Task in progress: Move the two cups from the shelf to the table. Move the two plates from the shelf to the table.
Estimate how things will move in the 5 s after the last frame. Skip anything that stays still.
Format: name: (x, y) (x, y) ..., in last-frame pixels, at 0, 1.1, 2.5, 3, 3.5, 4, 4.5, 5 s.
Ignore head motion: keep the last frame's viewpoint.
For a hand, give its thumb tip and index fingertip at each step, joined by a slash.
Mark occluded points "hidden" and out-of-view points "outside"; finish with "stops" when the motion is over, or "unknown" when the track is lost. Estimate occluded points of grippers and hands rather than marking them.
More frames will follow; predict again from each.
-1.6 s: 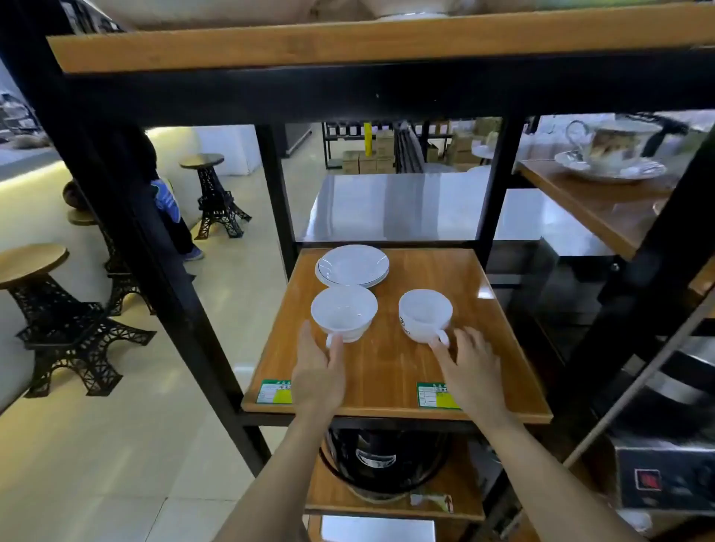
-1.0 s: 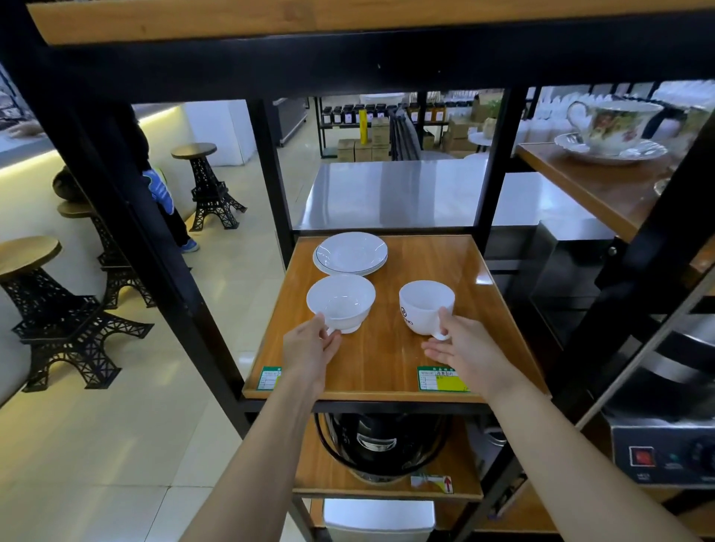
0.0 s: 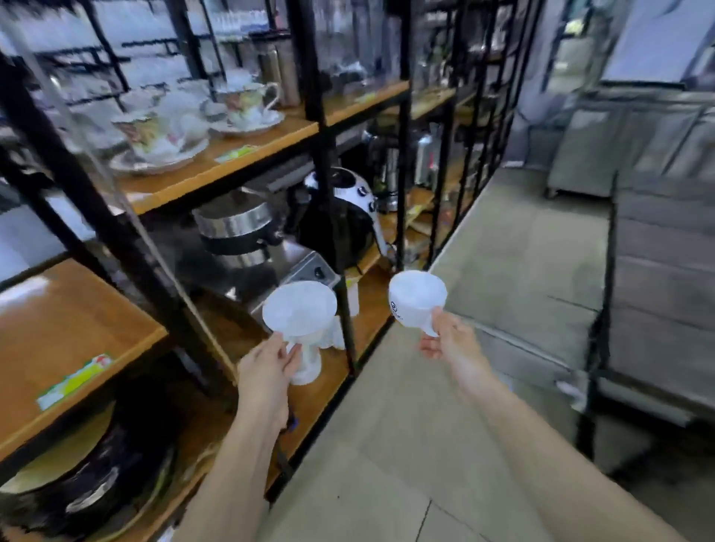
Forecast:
wide white cup: (299, 312) outside outside stops
small white cup with logo: (417, 298) outside outside stops
left hand: (282, 335)/(284, 331) outside outside (620, 279)/(586, 246) (247, 416)/(178, 387) outside outside outside
right hand: (434, 307)/(424, 316) outside outside (709, 284)/outside (360, 382)/(349, 290) outside outside outside

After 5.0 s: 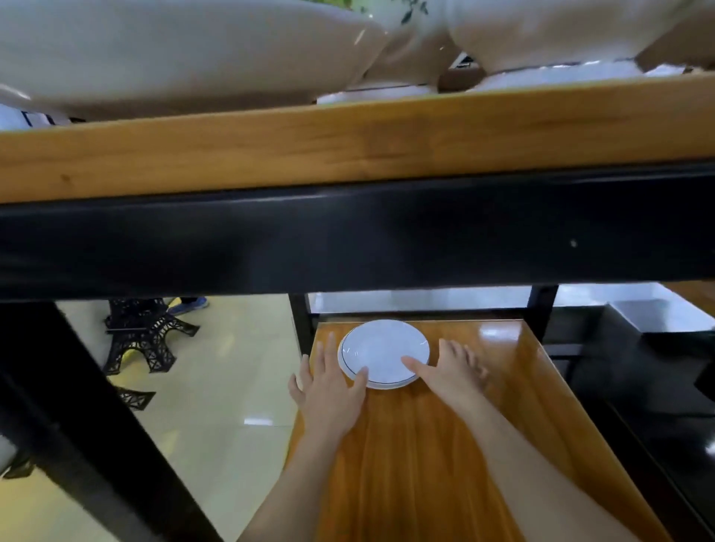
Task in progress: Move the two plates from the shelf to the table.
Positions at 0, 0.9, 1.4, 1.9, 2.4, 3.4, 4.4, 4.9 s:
white saucer with dark rim: (384, 351) (384, 388) (426, 513) outside hidden hidden hidden hidden
plain white saucer: (382, 358) (380, 394) (425, 524) outside hidden hidden hidden hidden
left hand: (360, 359)/(326, 330) (363, 386)/(340, 379) (390, 513)/(365, 504) outside unknown
right hand: (403, 354)/(440, 333) (398, 410)/(426, 376) (454, 496)/(485, 472) outside unknown

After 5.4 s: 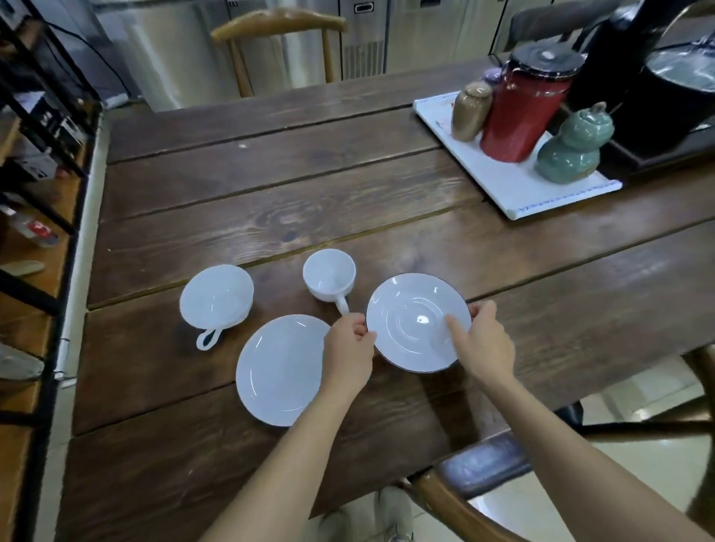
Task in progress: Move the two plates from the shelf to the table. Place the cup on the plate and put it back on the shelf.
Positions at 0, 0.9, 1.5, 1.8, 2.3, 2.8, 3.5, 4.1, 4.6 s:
small white cup with logo: (330, 275) (330, 275) (330, 275) (334, 270) (414, 277) (419, 301) stops
left hand: (373, 325)/(372, 319) (342, 294)/(346, 284) (331, 305)/(304, 257) (333, 293)/(318, 253) (408, 306)/(400, 260) (416, 326)/(405, 281) (348, 307)/(325, 258) (213, 330)/(176, 292) (220, 328)/(192, 282)
right hand: (449, 315)/(467, 316) (422, 277)/(434, 256) (348, 300)/(349, 244) (344, 287)/(344, 252) (423, 295)/(422, 264) (431, 323)/(432, 287) (386, 304)/(395, 244) (250, 322)/(255, 259) (228, 328)/(222, 272)

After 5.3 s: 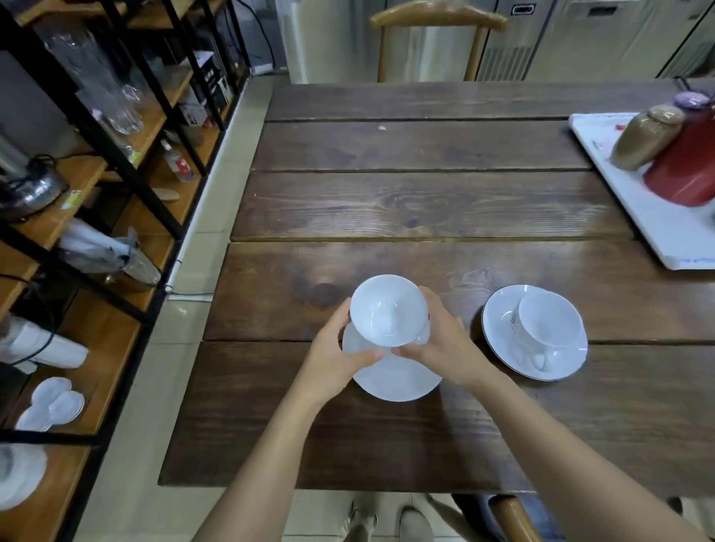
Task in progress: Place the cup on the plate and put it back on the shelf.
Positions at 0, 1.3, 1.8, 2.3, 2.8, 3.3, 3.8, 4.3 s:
wide white cup: (389, 312) (396, 335) (311, 373) outside hidden hidden hidden hidden
plain white saucer: (392, 358) (396, 354) (322, 392) outside hidden hidden hidden hidden
left hand: (389, 348)/(371, 295) (366, 317)/(359, 328) (269, 366)/(271, 359) outside unknown
right hand: (386, 343)/(398, 288) (424, 318)/(419, 331) (335, 338)/(337, 330) outside unknown

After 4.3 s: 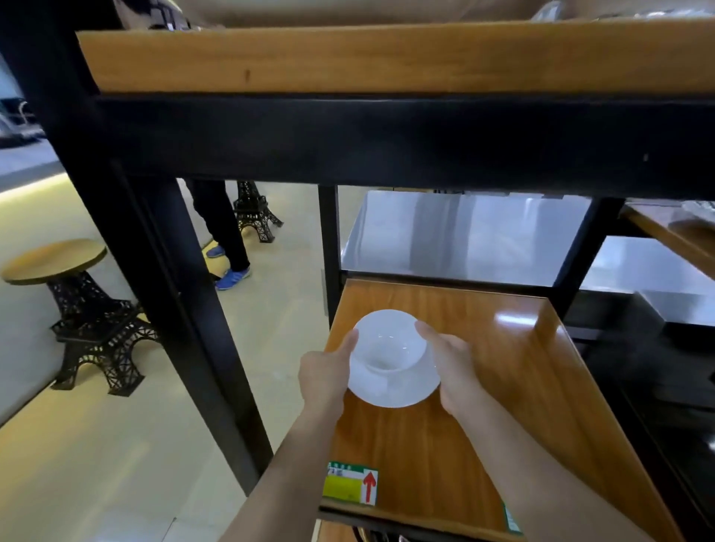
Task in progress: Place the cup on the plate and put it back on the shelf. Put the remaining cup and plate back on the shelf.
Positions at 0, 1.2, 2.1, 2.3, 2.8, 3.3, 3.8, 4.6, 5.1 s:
left hand: (355, 329)/(342, 364) (444, 405)/(397, 352) unknown
right hand: (415, 322)/(422, 335) (484, 428)/(544, 372) unknown

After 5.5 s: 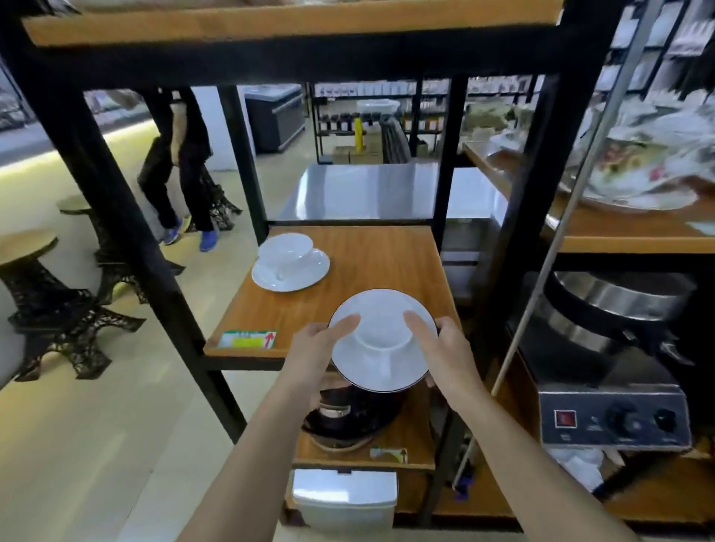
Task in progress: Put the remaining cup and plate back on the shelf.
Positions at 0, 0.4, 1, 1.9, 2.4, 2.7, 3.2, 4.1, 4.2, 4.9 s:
small white cup with logo: (383, 326) (380, 271) (387, 258) (386, 249) stops
white saucer with dark rim: (383, 342) (378, 286) (387, 273) (388, 265) stops
left hand: (359, 317)/(344, 325) (360, 257)/(352, 271) (370, 244)/(359, 258) (363, 235)/(360, 255) (367, 227)/(373, 234) (366, 222)/(371, 231) (254, 216)/(266, 219) (247, 246)/(244, 254) (255, 262)/(243, 266) (268, 275)/(261, 270)
right hand: (405, 309)/(414, 324) (400, 255)/(404, 274) (406, 246)/(414, 263) (415, 231)/(413, 254) (418, 237)/(409, 244) (416, 232)/(413, 235) (324, 230)/(324, 230) (323, 249)/(337, 249) (323, 263)/(333, 265) (324, 278)/(322, 285)

